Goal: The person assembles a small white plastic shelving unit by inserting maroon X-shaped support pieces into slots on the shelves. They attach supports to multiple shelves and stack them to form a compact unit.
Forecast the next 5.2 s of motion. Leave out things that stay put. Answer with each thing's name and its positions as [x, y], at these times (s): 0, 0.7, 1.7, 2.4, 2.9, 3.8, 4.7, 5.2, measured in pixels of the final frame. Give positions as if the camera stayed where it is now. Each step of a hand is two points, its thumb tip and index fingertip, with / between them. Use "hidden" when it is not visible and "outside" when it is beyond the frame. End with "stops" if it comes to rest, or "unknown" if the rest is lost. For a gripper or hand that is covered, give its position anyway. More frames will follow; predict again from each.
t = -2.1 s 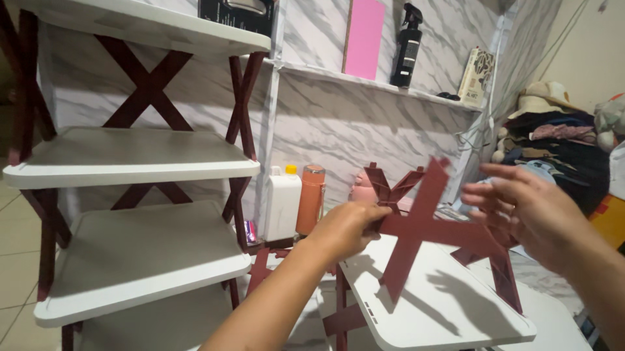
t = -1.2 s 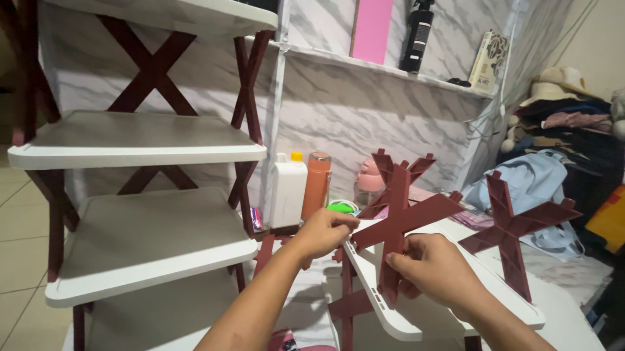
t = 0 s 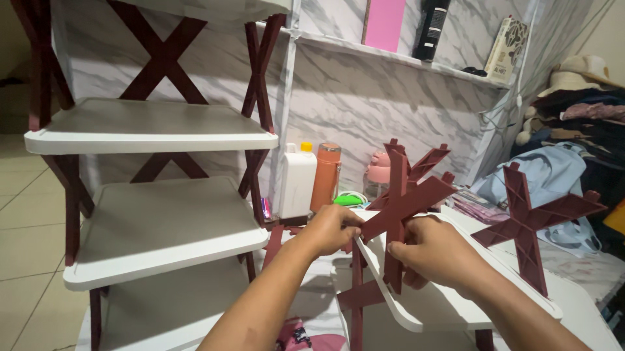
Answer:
maroon X-shaped support: [396, 212] [396, 216] [392, 219] [383, 208] stops
pink patterned cloth: [309, 338] [309, 338] [309, 338] [309, 338] outside [502, 257] [438, 220] [408, 225]
left hand: [359, 232]/[366, 224] [368, 251]/[367, 239] [351, 243]/[358, 242] [328, 332]/[321, 330] outside [362, 208]/[365, 211] [369, 211]/[361, 200] [364, 211]/[365, 201]
right hand: [389, 245]/[397, 256] [388, 247]/[395, 254] [385, 253]/[393, 268] [386, 263]/[385, 259] outside/[356, 339] [452, 281]/[452, 270] [391, 235]/[391, 224] [379, 211]/[376, 210]

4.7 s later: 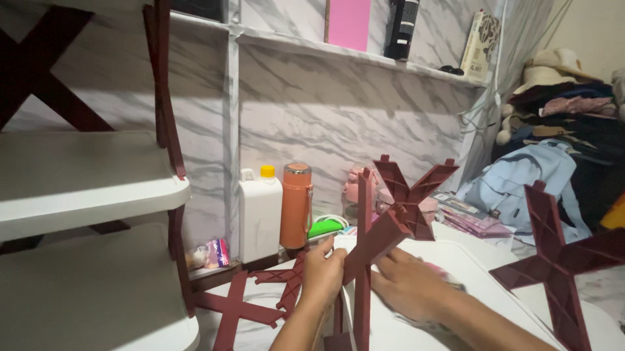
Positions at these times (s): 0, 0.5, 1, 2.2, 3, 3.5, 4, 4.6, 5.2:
pink patterned cloth: [435, 278] [394, 297] [421, 282] [389, 339] hidden hidden [444, 311] [457, 292] [490, 319]
left hand: [342, 250]/[332, 233] [335, 251]/[338, 235] [335, 252]/[332, 234] [334, 249]/[334, 235] [333, 250]/[331, 232] [334, 251]/[333, 236] [336, 252]/[334, 235] [337, 248]/[343, 228] [338, 245]/[347, 235]
right hand: [373, 282]/[371, 263] [354, 253]/[350, 250] [402, 244]/[403, 246] outside/[376, 346] outside/[417, 306] outside [449, 347]/[435, 308] [431, 259]/[437, 237] [475, 298]/[489, 277]

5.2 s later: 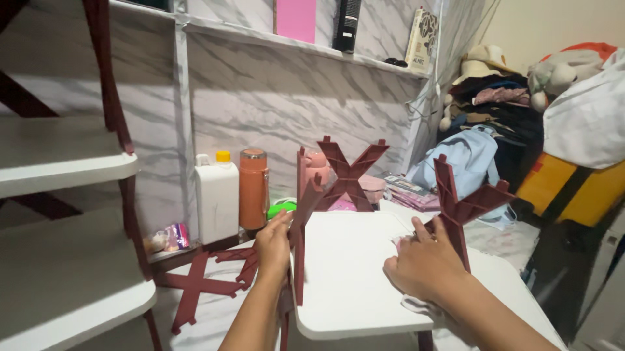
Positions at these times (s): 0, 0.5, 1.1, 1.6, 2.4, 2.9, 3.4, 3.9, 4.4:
pink patterned cloth: [410, 278] [432, 280] [439, 291] [390, 324] outside outside outside stops
left hand: [284, 224]/[293, 215] [288, 222]/[296, 216] [288, 225]/[295, 218] [285, 225]/[293, 218] [284, 229]/[291, 223] [271, 246]/[266, 238] outside outside outside
right hand: [394, 260]/[409, 244] [442, 311]/[451, 304] [462, 328]/[445, 294] outside/[303, 322] [337, 344]/[318, 324] outside outside outside outside

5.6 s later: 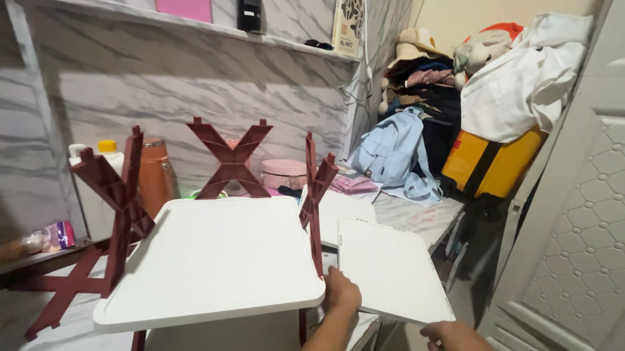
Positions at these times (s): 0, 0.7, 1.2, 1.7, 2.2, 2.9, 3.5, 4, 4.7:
white plastic shelf panel: [389, 270] [439, 257] [479, 237] [501, 212] [500, 173] [315, 139] [161, 83] [114, 58] [107, 60]
left hand: [341, 271]/[344, 277] [383, 251]/[379, 252] [393, 237]/[390, 230] [397, 196]/[400, 193] [378, 157]/[390, 154] [200, 106]/[209, 106] outside/[73, 60] outside/[58, 50] outside/[51, 67]
right hand: [435, 342]/[427, 335] [500, 291]/[513, 286] [567, 282]/[587, 267] outside outside [467, 163]/[445, 152] [366, 55]/[337, 106] [328, 68]/[312, 87] [338, 64]/[319, 82]

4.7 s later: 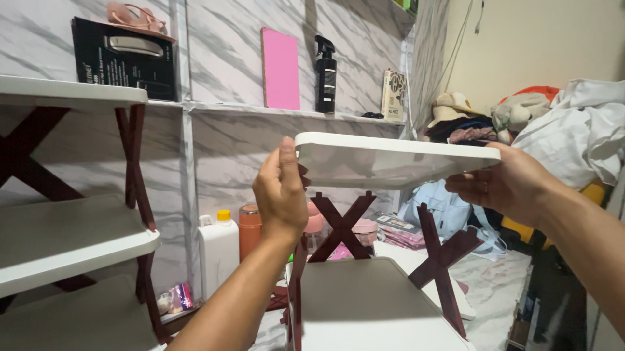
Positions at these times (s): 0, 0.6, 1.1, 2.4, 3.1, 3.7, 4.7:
maroon X-shaped support: [296, 280] [296, 280] [296, 280] [296, 280] [300, 281] [290, 276] [301, 247]
white plastic shelf panel: [391, 162] [390, 169] [393, 193] [395, 219] [388, 217] [369, 215] [366, 212]
small white and maroon shelving unit: [371, 310] [371, 310] [371, 310] [371, 310] [375, 316] [361, 311] [353, 305]
left hand: [286, 141]/[300, 165] [286, 158]/[302, 176] [281, 192]/[301, 182] [423, 290]/[442, 260] outside/[419, 333] outside/[397, 341] outside/[368, 329]
right hand: [474, 146]/[454, 158] [474, 161]/[450, 170] [468, 184]/[445, 187] [471, 269]/[454, 260] [455, 261]/[447, 260] [455, 287]/[435, 266] [429, 304]/[421, 278]

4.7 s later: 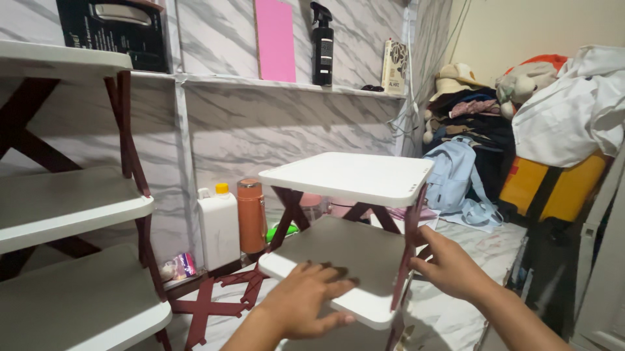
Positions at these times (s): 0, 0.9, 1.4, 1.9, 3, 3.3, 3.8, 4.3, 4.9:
left hand: [351, 322]/[352, 284] [344, 189]/[350, 195] [335, 191]/[339, 212] [335, 192]/[334, 217] [318, 192]/[326, 207] [323, 195]/[335, 209] [322, 204]/[332, 212] [393, 208]/[396, 193] [408, 208]/[394, 194]
right hand: [411, 263]/[405, 240] [392, 253]/[401, 215] [348, 245]/[365, 215] [347, 244]/[362, 215] [346, 245]/[362, 217] [346, 245]/[361, 216] [349, 244]/[365, 216] [429, 208]/[429, 168] [435, 205]/[426, 173]

